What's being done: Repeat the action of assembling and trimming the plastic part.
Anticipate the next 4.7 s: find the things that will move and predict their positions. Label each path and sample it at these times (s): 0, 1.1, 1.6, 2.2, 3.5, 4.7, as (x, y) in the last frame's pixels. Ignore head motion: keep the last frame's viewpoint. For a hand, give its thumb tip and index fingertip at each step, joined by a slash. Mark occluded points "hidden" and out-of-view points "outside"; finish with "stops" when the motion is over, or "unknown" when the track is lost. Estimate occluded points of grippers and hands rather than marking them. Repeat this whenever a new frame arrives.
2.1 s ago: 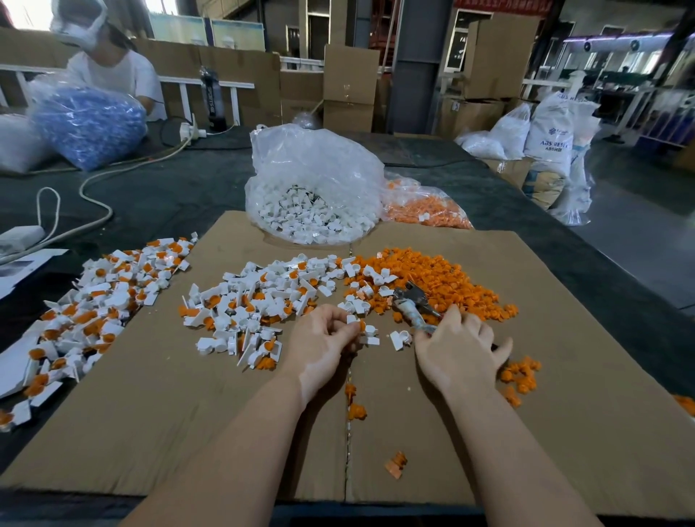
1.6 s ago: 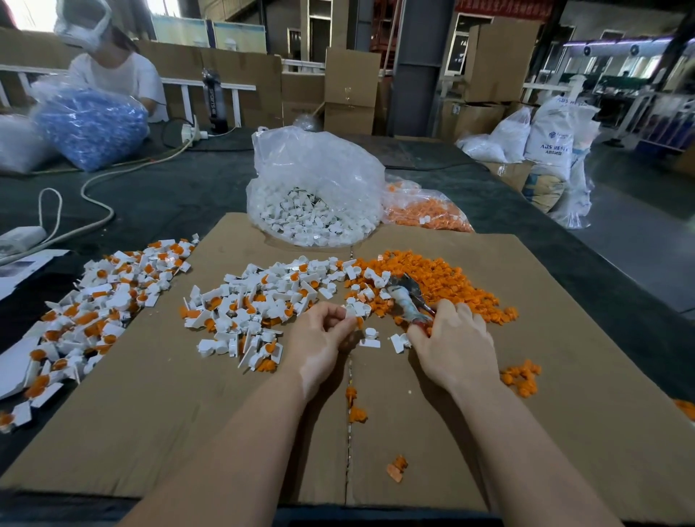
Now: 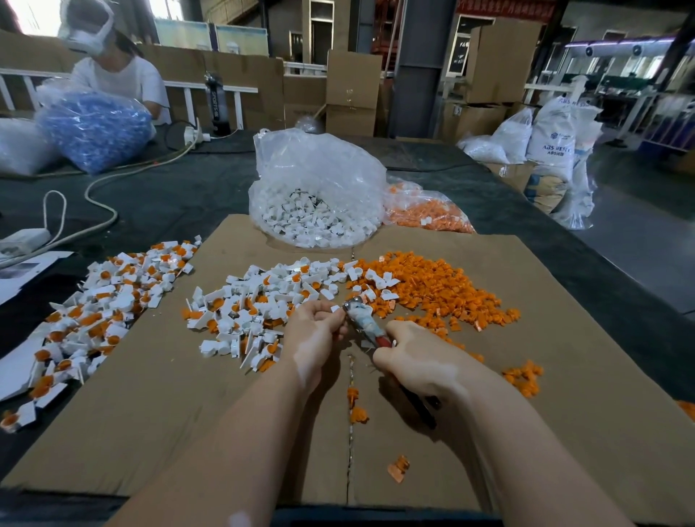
red-and-black handled cutting pliers: (386, 348) (421, 323) (429, 325) stops
white plastic clip with orange insert: (340, 310) (351, 318) (359, 324) (358, 333) (356, 329) hidden
left hand: (342, 311)/(342, 307) (351, 311)/(356, 306) (352, 319)/(362, 306) (365, 338)/(372, 316) (365, 334)/(367, 311) (349, 313)/(358, 307)
right hand: (369, 350)/(381, 352) (402, 330)/(437, 313) (366, 335)/(363, 326) (365, 339)/(365, 336) (370, 335)/(362, 333) (448, 331)/(440, 328)

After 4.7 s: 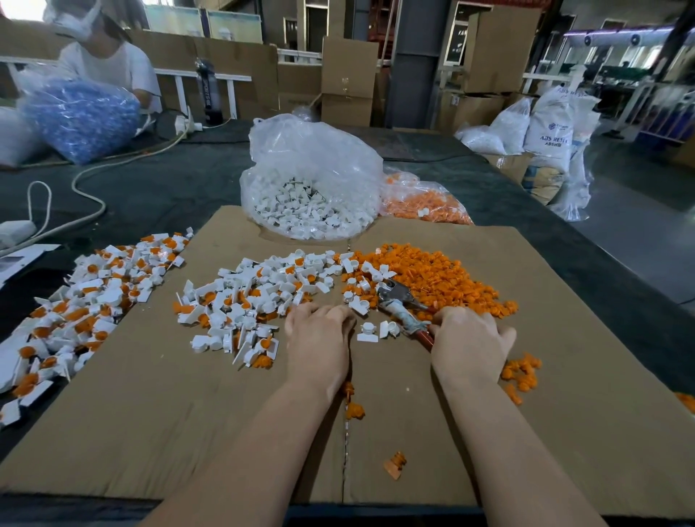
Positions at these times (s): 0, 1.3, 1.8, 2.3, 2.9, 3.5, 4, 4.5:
red-and-black handled cutting pliers: (421, 319) (421, 319) (421, 319) (421, 319) (415, 314) (400, 312) (394, 329) (389, 333)
small white plastic clip: hidden (361, 324) (361, 323) (360, 323) (358, 318) (350, 299) (340, 297) (338, 300)
small orange plastic insert: hidden (368, 328) (365, 324) (365, 325) (360, 319) (353, 297) hidden hidden
left hand: (345, 306)/(354, 301) (364, 321)/(364, 324) (356, 317)/(361, 312) (355, 317)/(362, 307) (360, 315)/(359, 309) (352, 298)/(349, 292) (342, 297)/(343, 292) (341, 300)/(342, 296)
right hand: (446, 324)/(437, 321) (372, 324)/(371, 321) (376, 316)/(373, 307) (364, 326)/(359, 308) (411, 317)/(424, 292) (385, 307)/(395, 323) (381, 320)/(384, 339) (370, 322)/(382, 338)

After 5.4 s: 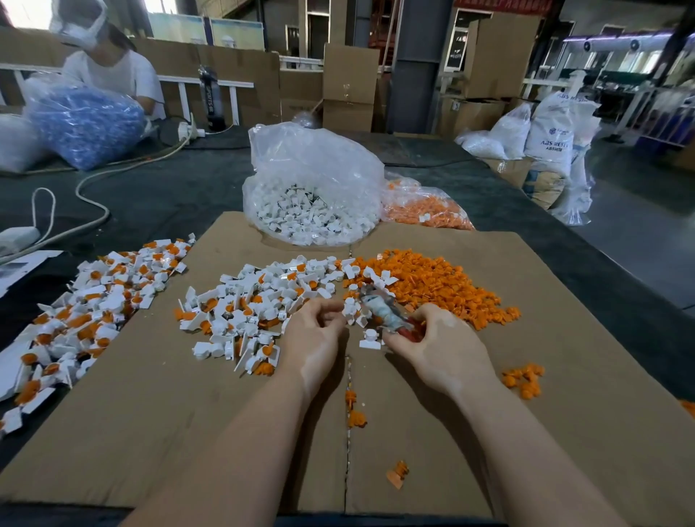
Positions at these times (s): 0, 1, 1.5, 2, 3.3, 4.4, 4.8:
red-and-black handled cutting pliers: (408, 330) (432, 322) stops
small white plastic clip: (346, 316) (358, 327) (366, 321) (365, 326) hidden hidden hidden
small white plastic clip: (369, 343) (369, 343) (369, 343) (369, 343) (369, 343) (363, 343) (358, 323)
left hand: (342, 311)/(346, 302) (357, 311)/(366, 323) (360, 320)/(369, 311) (365, 333)/(369, 310) (341, 318)/(340, 293) (361, 326)/(365, 316) (353, 317)/(359, 309)
right hand: (382, 328)/(408, 319) (365, 332)/(356, 313) (372, 325)/(366, 320) (384, 325)/(373, 318) (385, 328)/(375, 320) (447, 314)/(447, 314) (384, 314)/(381, 314)

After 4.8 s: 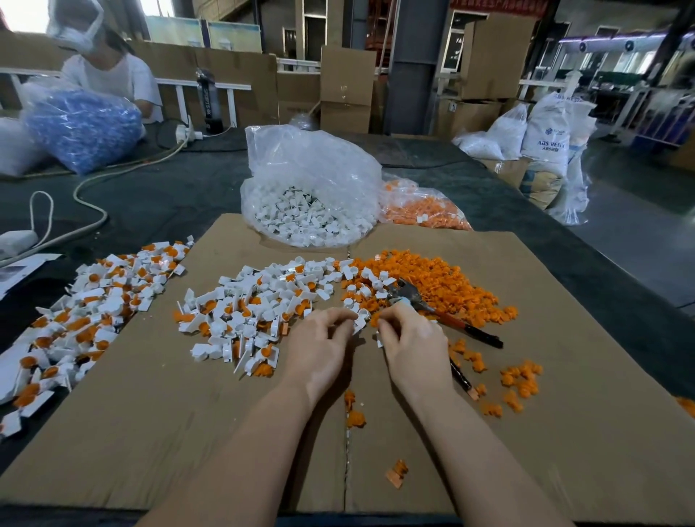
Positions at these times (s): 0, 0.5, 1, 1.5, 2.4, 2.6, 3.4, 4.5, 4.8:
red-and-black handled cutting pliers: (430, 321) (430, 321) (430, 321) (430, 321) (430, 321) (430, 321) (420, 319) (385, 340) (382, 340)
small white plastic clip: (356, 324) (357, 325) (358, 328) (356, 331) (357, 326) (358, 325) (351, 316) (334, 310) (332, 310)
small orange plastic insert: (375, 321) (368, 322) (363, 326) (363, 329) (362, 329) (363, 328) (357, 319) hidden hidden
left hand: (352, 317)/(357, 309) (352, 321)/(357, 318) (353, 325)/(355, 325) (354, 324)/(358, 325) (352, 323)/(361, 314) (355, 323)/(361, 315) (352, 316)/(352, 308) (336, 310)/(338, 304) (334, 310)/(337, 306)
right hand: (382, 315)/(379, 314) (372, 321)/(372, 324) (366, 325)/(376, 338) (362, 331)/(368, 340) (363, 330)/(358, 312) (363, 330)/(357, 311) (420, 328)/(446, 317) (377, 336)/(386, 355) (372, 335)/(376, 357)

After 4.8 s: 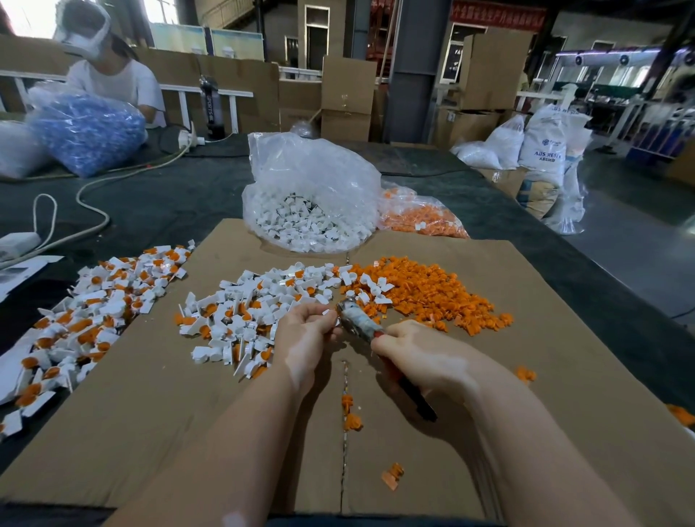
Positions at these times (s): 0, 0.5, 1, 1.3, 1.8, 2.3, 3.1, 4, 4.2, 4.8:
red-and-black handled cutting pliers: (380, 344) (379, 345) (418, 324) (422, 328) stops
small white plastic clip: (331, 315) (330, 316) (346, 317) (351, 322) (355, 334) (356, 340) hidden hidden hidden hidden
left hand: (333, 315)/(336, 311) (332, 315)/(336, 311) (338, 313)/(348, 299) (343, 318)/(354, 305) (368, 345)/(366, 320) (369, 347)/(373, 328) (335, 329)/(340, 313) (369, 331)/(375, 310) (363, 331)/(367, 325) (363, 339)/(361, 316)
right hand: (370, 339)/(373, 361) (357, 343)/(369, 346) (402, 330)/(436, 318) (379, 329)/(382, 308) (365, 337)/(363, 334) (365, 340)/(360, 338) (370, 338)/(365, 334) (451, 329)/(442, 325) (449, 341)/(443, 341) (373, 330)/(371, 322)

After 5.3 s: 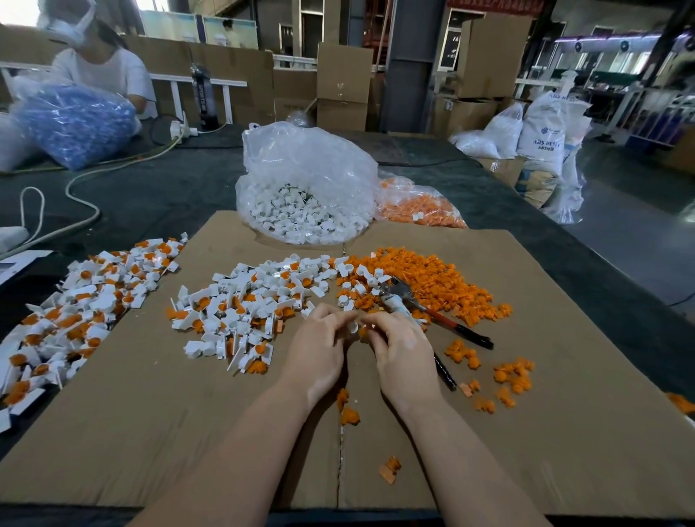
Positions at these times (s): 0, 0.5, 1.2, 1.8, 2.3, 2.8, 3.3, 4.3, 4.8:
red-and-black handled cutting pliers: (419, 319) (419, 319) (419, 319) (419, 319) (419, 319) (419, 319) (414, 319) (385, 335) (384, 338)
small white plastic clip: (353, 326) (353, 329) (355, 329) (354, 326) (356, 325) (356, 324) (351, 323) (332, 307) (329, 307)
left hand: (346, 321)/(358, 299) (348, 317)/(350, 318) (352, 328)/(354, 321) (345, 323)/(352, 316) (357, 321)/(353, 318) (357, 322)/(353, 316) (356, 321)/(351, 316) (336, 305)/(335, 304) (333, 305)/(333, 302)
right hand: (371, 326)/(361, 315) (370, 320)/(367, 318) (365, 325)/(372, 329) (356, 333)/(355, 311) (360, 329)/(353, 313) (359, 330)/(354, 314) (402, 319)/(439, 301) (370, 327)/(384, 355) (375, 348)/(375, 351)

